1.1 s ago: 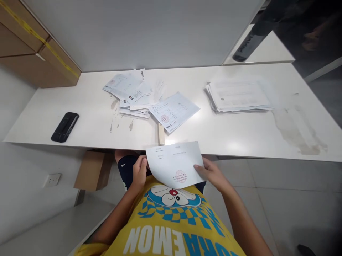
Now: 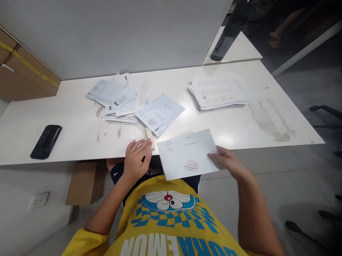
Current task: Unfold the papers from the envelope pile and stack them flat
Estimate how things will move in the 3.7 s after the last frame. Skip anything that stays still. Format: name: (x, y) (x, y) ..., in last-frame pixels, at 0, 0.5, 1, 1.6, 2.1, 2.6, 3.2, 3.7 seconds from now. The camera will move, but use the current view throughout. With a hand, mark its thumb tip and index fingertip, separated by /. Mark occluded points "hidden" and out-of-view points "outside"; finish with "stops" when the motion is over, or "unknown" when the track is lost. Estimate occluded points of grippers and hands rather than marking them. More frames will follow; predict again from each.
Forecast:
pale blue sheet with red stamp: (188, 154) (202, 128) (221, 92) stops
printed form with table and red stamp: (160, 114) (160, 114) (157, 120) (160, 146) (168, 148) (174, 155) (162, 144) (216, 135)
pale blue printed form: (105, 92) (105, 92) (105, 92) (105, 92) (106, 93) (143, 131) (154, 159) (213, 137)
left hand: (149, 150)/(153, 141) (139, 128)/(137, 117) (140, 124)/(145, 120) (119, 105)/(116, 101) (112, 102)/(111, 109) (149, 149)/(150, 152) (170, 172)/(167, 160) (184, 145)/(185, 140)

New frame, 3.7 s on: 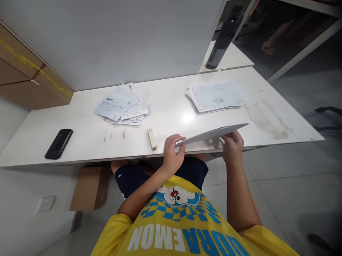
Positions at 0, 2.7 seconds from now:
pale blue printed form: (211, 136) (215, 99)
left hand: (183, 143)/(184, 138) (124, 109)/(118, 105)

